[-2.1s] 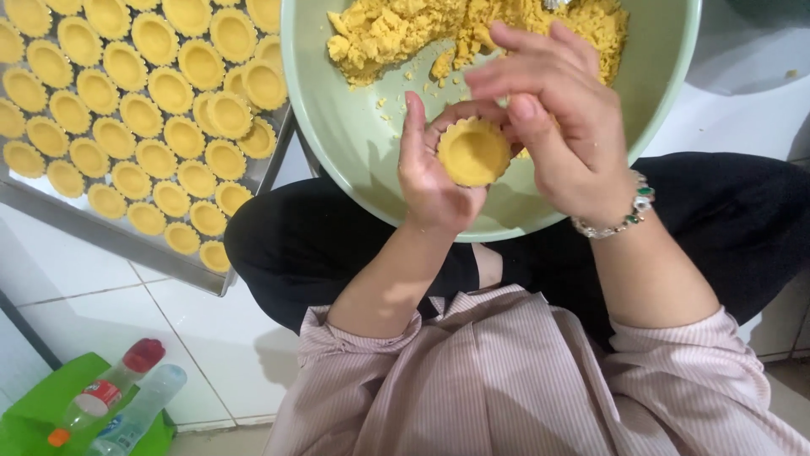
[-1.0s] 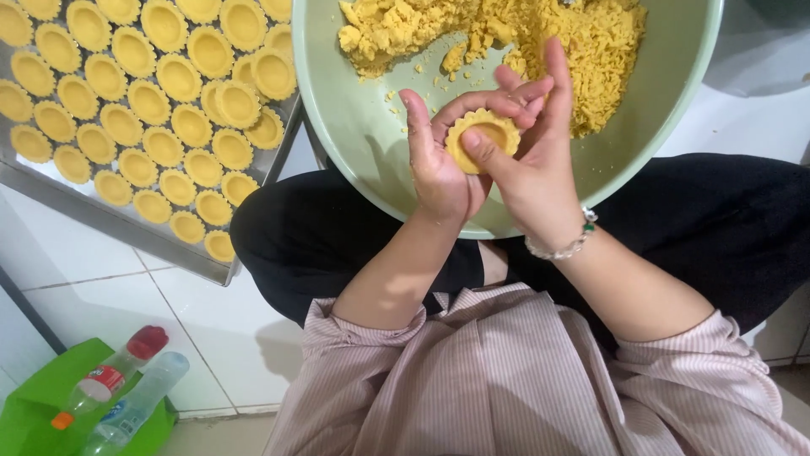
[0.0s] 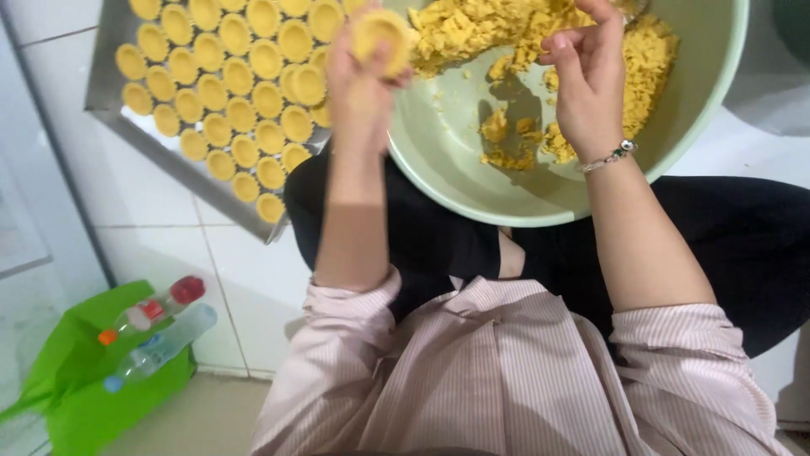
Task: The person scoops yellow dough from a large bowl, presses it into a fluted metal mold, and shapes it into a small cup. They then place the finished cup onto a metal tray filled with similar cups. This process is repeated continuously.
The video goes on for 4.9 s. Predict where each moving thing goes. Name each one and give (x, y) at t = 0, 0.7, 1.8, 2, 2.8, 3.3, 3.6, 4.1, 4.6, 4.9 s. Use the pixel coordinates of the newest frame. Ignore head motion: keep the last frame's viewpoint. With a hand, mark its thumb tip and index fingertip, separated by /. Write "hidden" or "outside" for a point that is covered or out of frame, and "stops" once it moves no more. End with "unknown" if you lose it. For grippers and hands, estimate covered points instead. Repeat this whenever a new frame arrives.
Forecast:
fluted mold lined with yellow dough: (381, 41) (296, 16) stops
lump of yellow dough: hidden hidden hidden (466, 171) (485, 142) (500, 117) (466, 97) (516, 91) (486, 93) (502, 116)
left hand: (384, 43)/(362, 11) (293, 17)/outside (441, 48)/(447, 30) (435, 40)/(440, 23) (440, 40)/(444, 20) (501, 45)/(518, 40) (441, 24)/(460, 57) (526, 79)/(526, 31) (494, 71)/(489, 57) (461, 65)/(531, 40)
right hand: (562, 34)/(576, 4) (531, 54)/(548, 15) (502, 112)/(517, 55) (470, 167)/(476, 167) (488, 186)/(485, 170) (507, 106)/(482, 104) (491, 111)/(507, 54) (499, 112)/(510, 97) (538, 87)/(515, 59) (493, 78)/(504, 10)

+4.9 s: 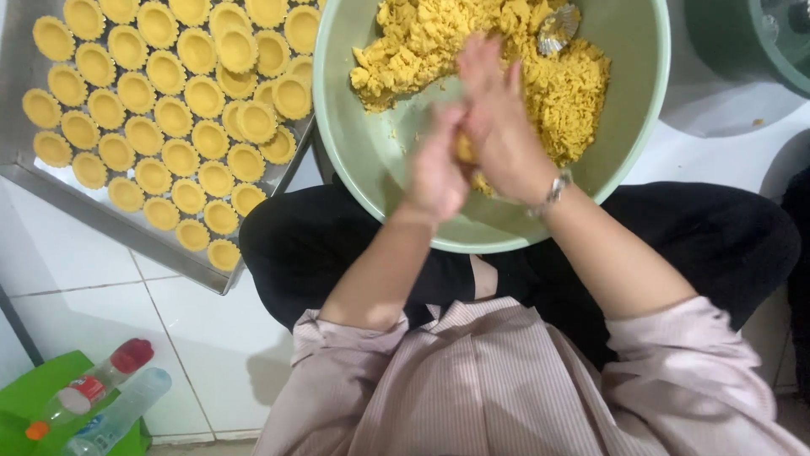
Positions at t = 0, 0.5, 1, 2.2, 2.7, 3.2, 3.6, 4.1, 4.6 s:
fluted metal tart mold: (558, 29) (558, 29) (508, 99) (491, 131) (487, 136) (492, 121) (496, 127) (493, 137) (472, 137)
lump of yellow dough: (466, 147) (511, 127) (542, 77) (486, 124) (485, 128) (491, 111) (496, 118) (493, 127) (471, 132)
left hand: (420, 101)/(485, 71) (374, 103)/(421, 88) (496, 115)/(472, 69) (487, 131)/(479, 95) (471, 137)/(484, 103) (487, 126)/(483, 95) (482, 126)/(491, 94) (482, 136)/(496, 103) (466, 132)/(473, 89)
right hand: (453, 111)/(456, 44) (476, 102)/(499, 131) (519, 67)/(524, 74) (496, 122)/(492, 101) (481, 130)/(480, 101) (502, 111)/(504, 89) (502, 117)/(511, 97) (494, 123)/(506, 105) (454, 240)/(435, 165)

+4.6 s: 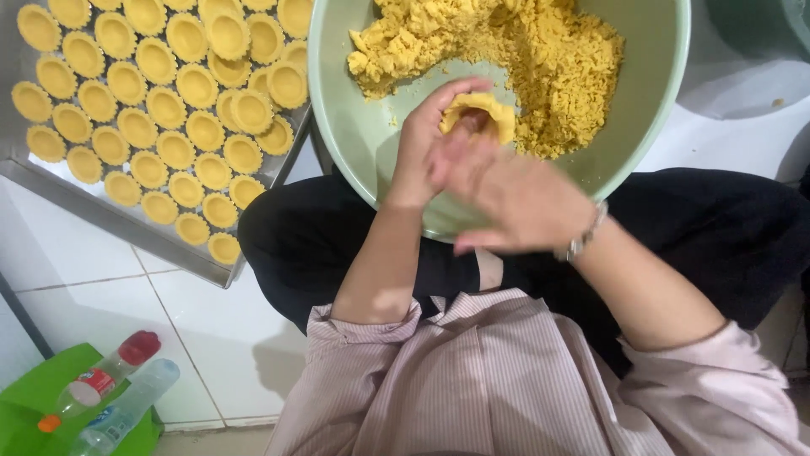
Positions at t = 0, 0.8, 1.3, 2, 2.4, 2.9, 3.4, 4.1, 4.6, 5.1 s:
fluted metal tart mold: (478, 124) (481, 123) (483, 123) (491, 124) (493, 121) (488, 125) (477, 120) (465, 111) (459, 113) (491, 117)
lump of yellow dough: (478, 120) (481, 116) (485, 117) (491, 119) (490, 121) (488, 123) (477, 120) (465, 111) (459, 113) (491, 115)
left hand: (473, 120)/(480, 74) (492, 117)/(494, 94) (493, 116)/(499, 96) (497, 118)/(503, 94) (491, 128)/(501, 100) (488, 116)/(496, 97) (491, 113)/(483, 81) (472, 107)/(469, 81) (469, 102)/(466, 84) (482, 123)/(483, 71)
right hand: (462, 236)/(441, 157) (464, 236)/(451, 168) (464, 226)/(439, 149) (462, 241)/(443, 157) (470, 223)/(465, 124) (460, 212)/(452, 143) (451, 228)/(445, 180) (454, 240)/(456, 186) (449, 239)/(451, 143) (491, 108)/(497, 92)

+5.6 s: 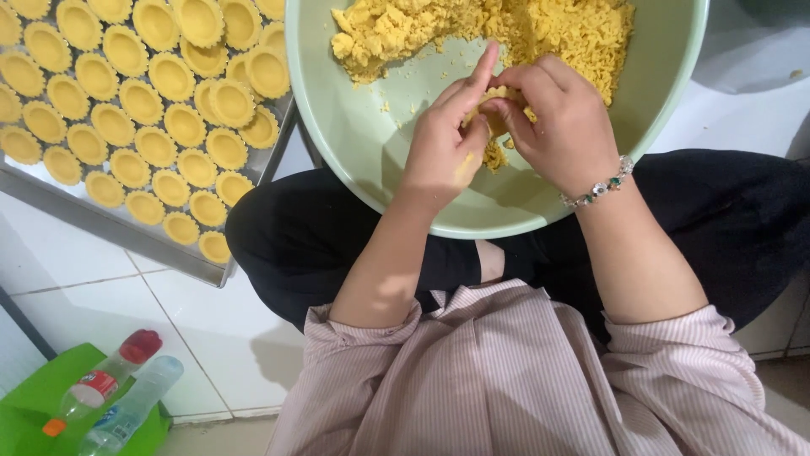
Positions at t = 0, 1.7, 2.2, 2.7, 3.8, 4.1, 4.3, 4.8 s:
fluted metal tart mold: (499, 111) (522, 133) (524, 147) (525, 157) (486, 155) (477, 148) (476, 149) (497, 182)
lump of yellow dough: (499, 106) (525, 134) (524, 147) (525, 157) (486, 155) (477, 148) (476, 149) (497, 184)
left hand: (480, 119)/(490, 47) (504, 109)/(529, 65) (491, 116)/(518, 53) (483, 129)/(546, 75) (419, 100)/(504, 133) (402, 105)/(502, 129) (403, 102)/(500, 127) (488, 123)/(515, 129)
right hand: (495, 95)/(500, 81) (536, 68)/outside (538, 126)/(574, 51) (549, 184)/(504, 78) (466, 138)/(478, 119) (487, 128)/(571, 59) (460, 151)/(525, 53) (504, 208)/(594, 61)

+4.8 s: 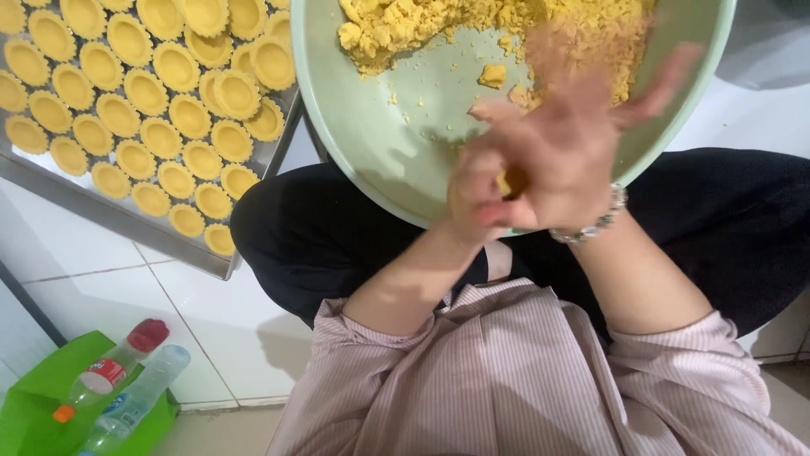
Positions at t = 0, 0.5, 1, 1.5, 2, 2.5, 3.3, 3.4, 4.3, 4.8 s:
fluted metal tart mold: (506, 177) (487, 147) (312, 135) (167, 67) (184, 70) stops
lump of yellow dough: (506, 180) (487, 147) (312, 135) (167, 67) (184, 70) stops
stack of fluted metal molds: hidden hidden hidden hidden hidden outside outside (672, 58) (501, 74) outside
left hand: (498, 116)/(526, 122) (430, 92)/(519, 114) (287, 137)/(293, 110) (162, 76)/(141, 49) outside (437, 30)/(431, 0) (467, 32)/(470, 3) (503, 70)/(510, 6) (455, 66)/(491, 22) (452, 54)/(426, 1)
right hand: (513, 205)/(613, 50) (489, 129)/(495, 95) (576, 0)/outside (536, 22)/(531, 7) (527, 35)/(521, 19) outside outside (669, 55)/outside (520, 37)/(521, 2) outside

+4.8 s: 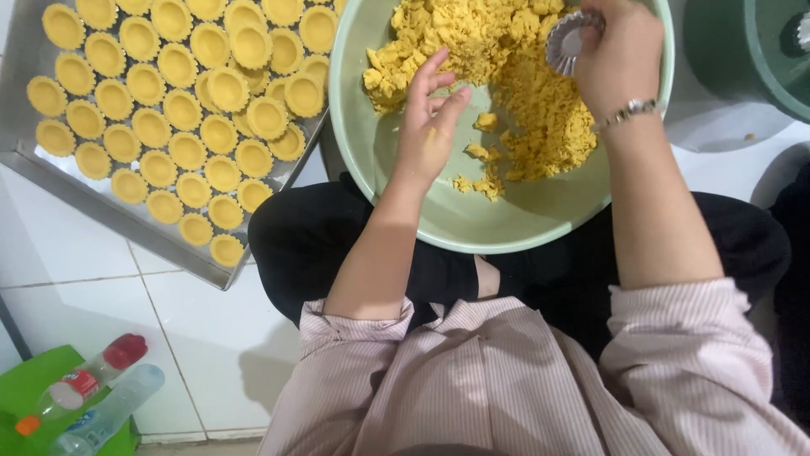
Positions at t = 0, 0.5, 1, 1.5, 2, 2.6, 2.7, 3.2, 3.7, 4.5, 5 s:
stack of fluted metal molds: (573, 43) (536, 12) stops
lump of yellow dough: hidden hidden (468, 147) (423, 158) (499, 197) (490, 135) (507, 132) (483, 116) (475, 144) (520, 112) (553, 89)
fluted metal tart mold: hidden hidden hidden hidden hidden hidden hidden hidden hidden (538, 24) (485, 106)
left hand: (465, 91)/(445, 54) (444, 86)/(442, 59) (424, 74)/(426, 53) (409, 61)/(407, 45) (455, 68)/(464, 69) (430, 110)/(443, 90) (440, 123)/(443, 91) (504, 114)/(504, 85) (434, 104)/(468, 77) (403, 93)/(412, 75) (478, 119)/(491, 78)
right hand: (592, 30)/(576, 13) (575, 56)/(550, 52) (482, 186)/(483, 160) (431, 201)/(416, 175) (480, 172)/(477, 185) (465, 121)/(477, 98) (468, 117)/(480, 131) (501, 135)/(506, 118) (485, 145)/(483, 63) (543, 57)/(550, 46) (532, 113)/(565, 57)

